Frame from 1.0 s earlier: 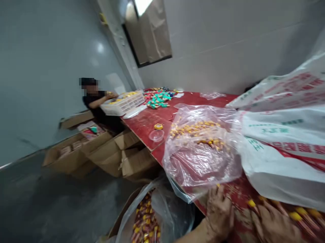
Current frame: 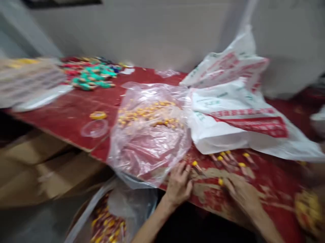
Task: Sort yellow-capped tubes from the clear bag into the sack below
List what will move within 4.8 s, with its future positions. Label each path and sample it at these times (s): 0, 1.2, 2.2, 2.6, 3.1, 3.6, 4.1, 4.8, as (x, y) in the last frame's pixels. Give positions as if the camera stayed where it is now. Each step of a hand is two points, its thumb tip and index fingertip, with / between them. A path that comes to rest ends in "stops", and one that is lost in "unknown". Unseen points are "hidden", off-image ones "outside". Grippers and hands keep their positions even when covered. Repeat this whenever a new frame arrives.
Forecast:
yellow-capped tube: (245, 169) (245, 169) (249, 171) (234, 175) (215, 179) (192, 164) (191, 164) hidden
left hand: (190, 181)/(192, 167) (193, 178)/(195, 168) (197, 181)/(198, 172) (194, 180)/(196, 172) (194, 181)/(197, 167) (198, 182)/(201, 171) (194, 180)/(199, 170) (182, 184)/(187, 175)
right hand: (226, 179)/(224, 182) (228, 182)/(228, 190) (246, 172)/(248, 169) (227, 183)/(230, 192) (215, 176)/(213, 178) (216, 159)/(216, 159) (245, 190)/(249, 200) (206, 168)/(203, 163)

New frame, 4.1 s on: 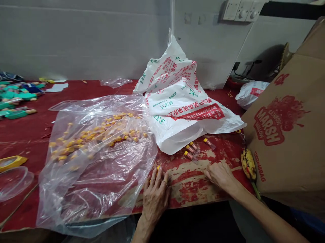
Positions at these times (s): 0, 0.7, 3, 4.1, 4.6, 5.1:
yellow-capped tube: hidden hidden (181, 162) (171, 175) hidden hidden
left hand: (166, 184)/(168, 172) (150, 197)/(151, 186) unknown
right hand: (208, 169)/(212, 176) (174, 167)/(172, 163) (156, 199)/(153, 197) (171, 176)/(172, 179) outside (195, 162)/(192, 158)

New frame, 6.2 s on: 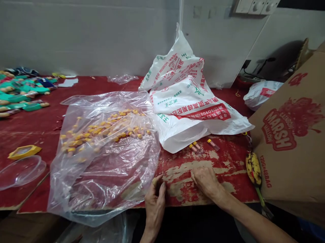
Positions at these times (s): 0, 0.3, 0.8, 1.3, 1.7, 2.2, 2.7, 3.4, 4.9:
yellow-capped tube: (213, 144) (213, 144) (213, 144) (213, 144) (213, 144) (213, 144) (213, 144) (213, 144) (180, 177)
yellow-capped tube: (181, 169) (178, 173) (173, 182) hidden hidden hidden hidden hidden hidden
yellow-capped tube: (194, 148) (194, 148) (194, 146) (189, 159) (184, 171) hidden hidden hidden hidden
yellow-capped tube: (198, 146) (198, 146) (198, 146) (198, 146) (198, 146) (199, 143) (194, 155) (185, 178) hidden
left hand: (163, 183)/(162, 176) (163, 186)/(164, 177) (185, 191)/(181, 179) (171, 183)/(175, 178) (171, 184)/(173, 175) (176, 186)/(176, 177) (175, 185)/(176, 175) (175, 185)/(174, 174) (159, 193)/(155, 180)
right hand: (196, 172)/(196, 176) (182, 172)/(181, 169) (195, 151)/(195, 147) (196, 168)/(199, 173) (185, 171)/(185, 171) (200, 146)/(200, 146) (200, 167)/(201, 171) (198, 159)/(199, 152) (183, 187)/(180, 174)

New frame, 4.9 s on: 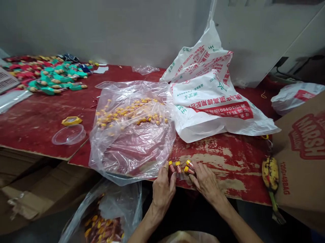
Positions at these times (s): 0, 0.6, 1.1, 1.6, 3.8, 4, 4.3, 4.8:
bunch of yellow-capped tubes: (180, 169) (178, 167) (88, 229) hidden hidden hidden hidden hidden
yellow cap with red insert: hidden hidden hidden hidden (150, 146) (146, 145) (159, 152) (180, 161)
clear plastic tube: hidden hidden hidden hidden hidden hidden (199, 138) (192, 160)
left hand: (172, 173)/(170, 162) (176, 172)/(173, 162) (91, 232)/(94, 218) (101, 195)/(106, 188) (149, 147)/(149, 143) (146, 147)/(146, 145) (158, 153)/(155, 149) (180, 163)/(176, 159)
right hand: (194, 174)/(192, 162) (178, 171)/(180, 165) (89, 240)/(90, 230) (112, 223)/(109, 227) unknown

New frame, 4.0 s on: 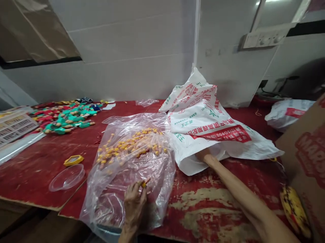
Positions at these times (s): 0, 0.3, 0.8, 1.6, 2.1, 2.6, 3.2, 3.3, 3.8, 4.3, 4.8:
yellow cap with red insert: (145, 183) (159, 192) (183, 201) (191, 207) (210, 183) (225, 163) stops
clear plastic tube: hidden (203, 166) (198, 197) (197, 212) (214, 187) (229, 166) stops
yellow cap with red insert: hidden hidden hidden hidden hidden (150, 160) (180, 198) (178, 197) (188, 204) (196, 192) (212, 178)
clear plastic tube: hidden hidden hidden hidden hidden hidden (197, 195) (203, 196) (194, 207) (201, 195) (216, 182)
left hand: (146, 185)/(145, 183) (158, 195)/(154, 189) (182, 206)/(178, 200) (189, 212)/(192, 203) (145, 164)/(150, 162) (150, 161)/(152, 161) (177, 198)/(175, 192) (176, 198)/(173, 193) (184, 204)/(186, 200) (168, 192)/(172, 190) (152, 153)/(152, 151)

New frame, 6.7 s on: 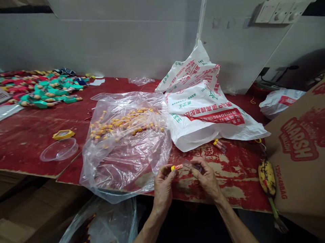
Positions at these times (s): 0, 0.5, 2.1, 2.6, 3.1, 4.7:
yellow cap with red insert: (177, 167) (183, 174) hidden hidden hidden hidden
clear plastic tube: (193, 167) (189, 175) hidden hidden hidden hidden
yellow cap with red insert: hidden hidden (145, 148) (142, 158) (153, 163) hidden
left hand: (176, 169)/(172, 166) (180, 174)/(181, 169) (145, 148)/(147, 153) (141, 161)/(144, 159) (152, 163)/(149, 158) (143, 131)/(144, 130)
right hand: (193, 168)/(192, 163) (185, 178)/(180, 171) unknown

